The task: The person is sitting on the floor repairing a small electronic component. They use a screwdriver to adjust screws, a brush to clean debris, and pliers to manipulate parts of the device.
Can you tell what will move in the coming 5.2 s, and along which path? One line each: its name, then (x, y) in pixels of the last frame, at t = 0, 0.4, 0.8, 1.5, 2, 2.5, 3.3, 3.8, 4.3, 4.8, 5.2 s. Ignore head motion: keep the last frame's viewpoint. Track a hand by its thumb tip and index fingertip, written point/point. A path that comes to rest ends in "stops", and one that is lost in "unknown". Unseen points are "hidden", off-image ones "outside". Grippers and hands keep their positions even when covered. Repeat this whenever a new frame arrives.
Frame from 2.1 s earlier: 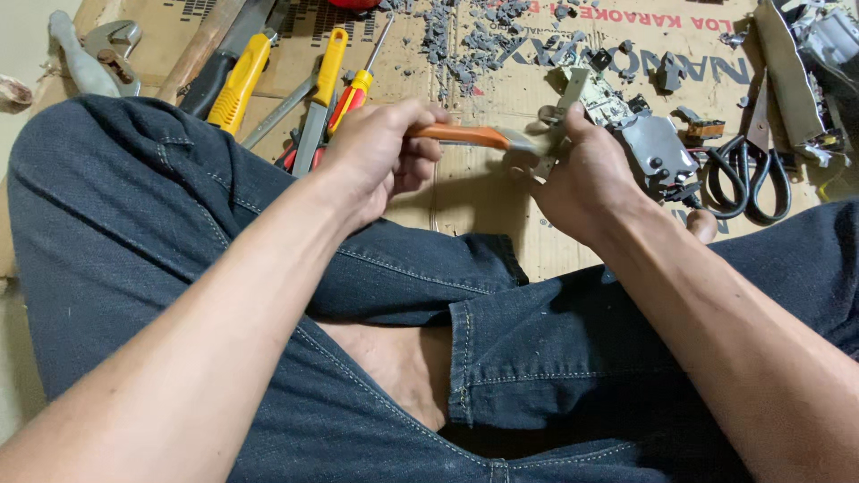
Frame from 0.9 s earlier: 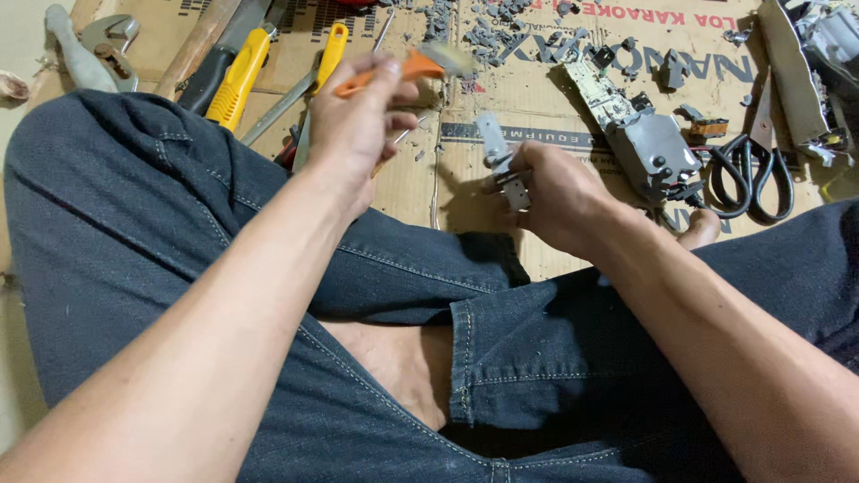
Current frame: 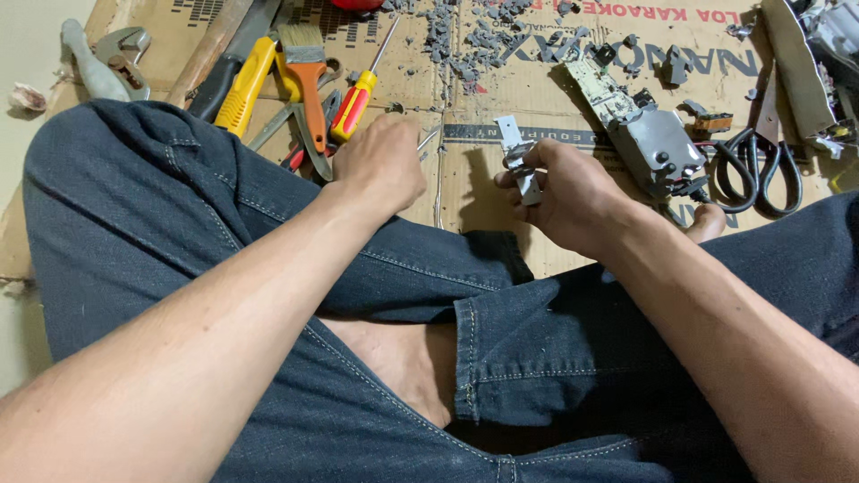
small metal bracket component: (518, 160) (520, 161) (510, 154) (520, 143) (537, 138) (587, 116) (586, 117) (574, 112) (585, 114) (587, 105) (582, 110)
yellow-handled knife: (294, 97) (294, 97) (294, 97) (295, 79) outside (476, 208) (478, 178) (480, 162) (481, 123) stops
small amber-handled screwdriver: (419, 148) (385, 105) stops
left hand: (406, 169)/(415, 156) (364, 84)/(374, 76) (311, 137)/(294, 76) (310, 118)/(308, 127) (403, 55)/(408, 20) (559, 70)/(540, 137) (550, 116)/(510, 149) (530, 102)/(515, 142) (532, 107)/(506, 105) (532, 101)/(506, 98) (509, 99)/(501, 110)
right hand: (529, 159)/(508, 164) (530, 158)/(514, 161) (528, 157)/(508, 157) (537, 141)/(505, 147) (559, 133)/(535, 140) (620, 114)/(595, 117) (599, 117)/(588, 126) (585, 110)/(572, 122) (593, 108)/(569, 114) (593, 103)/(578, 105) (589, 106)/(576, 114)

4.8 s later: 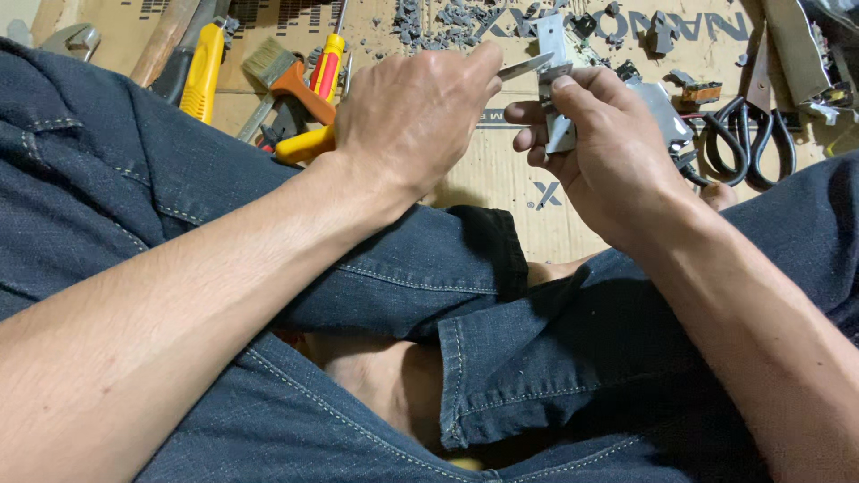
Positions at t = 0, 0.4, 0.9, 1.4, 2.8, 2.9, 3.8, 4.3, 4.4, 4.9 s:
small metal bracket component: (554, 82) (549, 88) (541, 96) (534, 108) (488, 154) (487, 152) (483, 149) (479, 143) stops
yellow-handled knife: (409, 107) (409, 114) (400, 115) (404, 120) (353, 126) (350, 127) (352, 141) (351, 142) (353, 143) (354, 148)
left hand: (496, 81)/(468, 79) (472, 80)/(464, 93) (489, 102)/(463, 100) (486, 107)/(456, 115) (427, 154)/(410, 160) (450, 157)/(414, 157) (423, 154)/(420, 163) (418, 141)/(420, 151) (422, 143)/(426, 152) (417, 150)/(425, 157)
right hand: (560, 79)/(545, 82) (557, 83)/(544, 92) (553, 92)/(545, 103) (547, 97)/(536, 110) (494, 165)/(503, 146) (491, 164)/(503, 146) (491, 163)/(504, 148) (485, 162)/(504, 148) stops

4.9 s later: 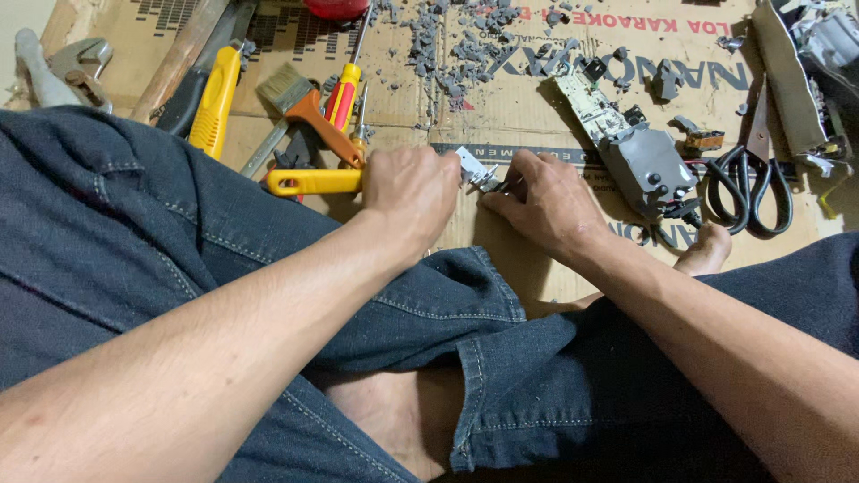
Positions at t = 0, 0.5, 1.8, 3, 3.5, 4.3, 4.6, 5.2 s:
yellow-handled knife: (365, 180) (359, 168) (369, 178) (379, 189) (384, 185) (380, 169) (377, 157) (377, 155)
left hand: (428, 183)/(434, 189) (425, 171)/(432, 182) (446, 181)/(442, 178) (470, 188)/(454, 174) (450, 168)/(453, 183) (451, 158)/(442, 171) (444, 157)/(424, 174) (444, 161)/(430, 174)

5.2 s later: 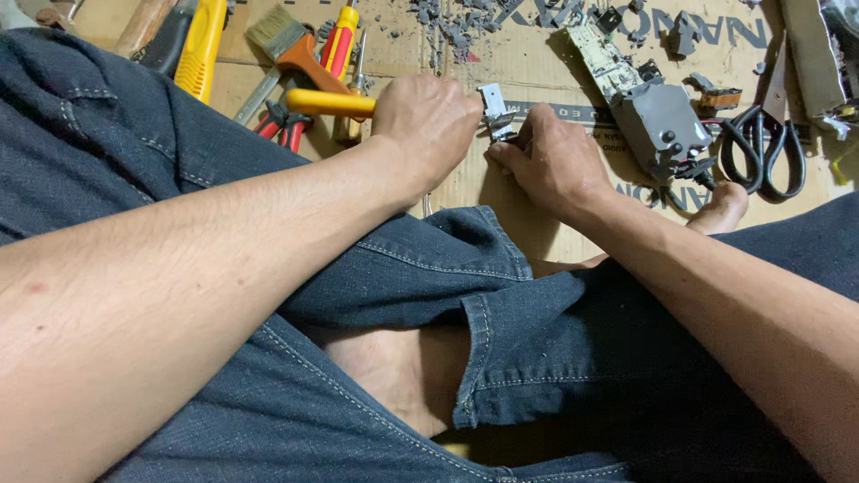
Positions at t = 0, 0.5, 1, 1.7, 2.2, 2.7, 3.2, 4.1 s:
small metal bracket component: (498, 117) (492, 142) (498, 137) stops
yellow-handled knife: (378, 107) (350, 89) (391, 55) (377, 77) (383, 80) (371, 84) (371, 81) (371, 88)
left hand: (449, 115)/(434, 130) (433, 103)/(424, 122) (456, 128)/(453, 125) (438, 133)/(434, 155) (446, 135)/(438, 150) (456, 135)/(442, 148) (455, 142)/(443, 147) (454, 134)/(451, 139)
right hand: (494, 149)/(526, 145) (545, 138)/(508, 116) (513, 143)/(508, 113) (507, 142)/(515, 121) (507, 145)/(519, 125) (505, 142)/(509, 121) stops

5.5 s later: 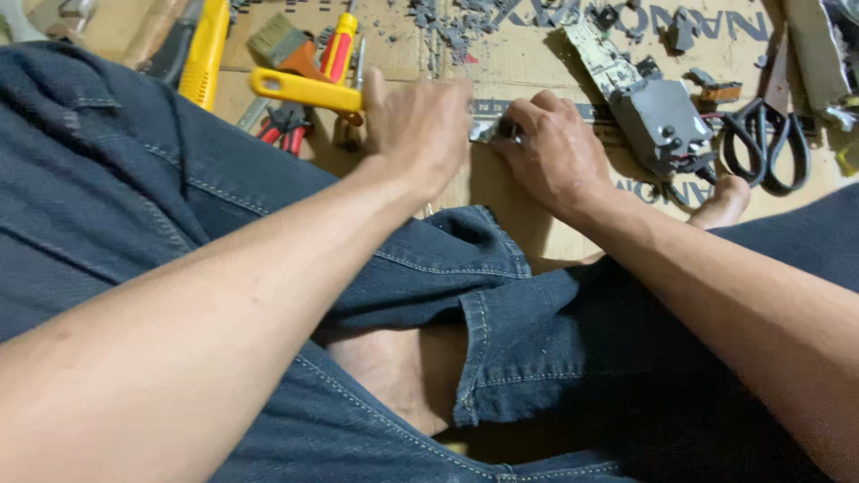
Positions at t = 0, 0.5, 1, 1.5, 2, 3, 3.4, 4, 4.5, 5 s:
yellow-handled knife: (360, 101) (374, 76) (380, 108) (370, 105) (373, 139) (394, 141) (388, 141) (352, 102) (372, 120) (354, 127)
left hand: (457, 110)/(458, 131) (478, 131)/(461, 124) (473, 151)/(471, 151) (454, 141)/(457, 144) (455, 138)/(449, 137) (483, 125)/(486, 136) (470, 136)/(479, 145) (431, 102)/(427, 120) (444, 113)/(448, 127) (441, 126)/(444, 134)
right hand: (497, 138)/(508, 125) (509, 146)/(493, 120) (505, 143)/(495, 115) (500, 141)/(504, 126) (522, 131)/(511, 96) (513, 135)/(497, 122) (508, 139)/(495, 120) (504, 136)/(512, 114) (502, 143)/(502, 130) (500, 151)/(512, 145)

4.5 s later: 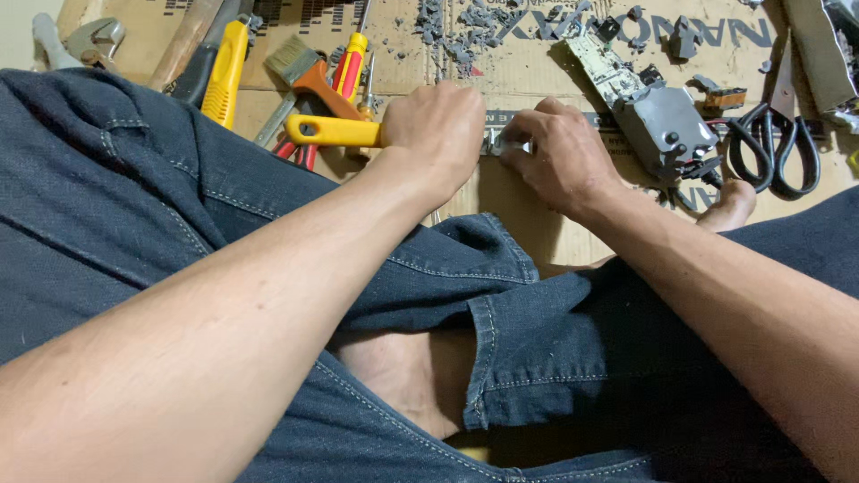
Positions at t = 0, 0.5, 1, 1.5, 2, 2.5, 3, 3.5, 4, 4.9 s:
small metal bracket component: (499, 144) (490, 131) (493, 133) (490, 130) (505, 117) (497, 126) (495, 127) (490, 126) (495, 126) (482, 138)
yellow-handled knife: (381, 134) (364, 142) (379, 147) (383, 155) (365, 131) (370, 141) (369, 143) (367, 146) (367, 159) (375, 120)
left hand: (450, 126)/(454, 140) (447, 139)/(450, 146) (447, 131)/(454, 135) (457, 138)/(463, 135) (441, 134)/(441, 132) (448, 127)/(444, 132) (447, 126)/(447, 129) (452, 144)/(450, 150) (459, 164)/(441, 167) (368, 131)/(363, 137)
right hand: (507, 154)/(507, 141) (505, 162)/(518, 155) (498, 163)/(518, 158) (494, 159)/(521, 160) (520, 132)/(534, 129) (503, 134)/(513, 155) (502, 135)/(514, 153) (503, 141)/(505, 149) (501, 140)/(500, 162) (496, 153)/(505, 184)

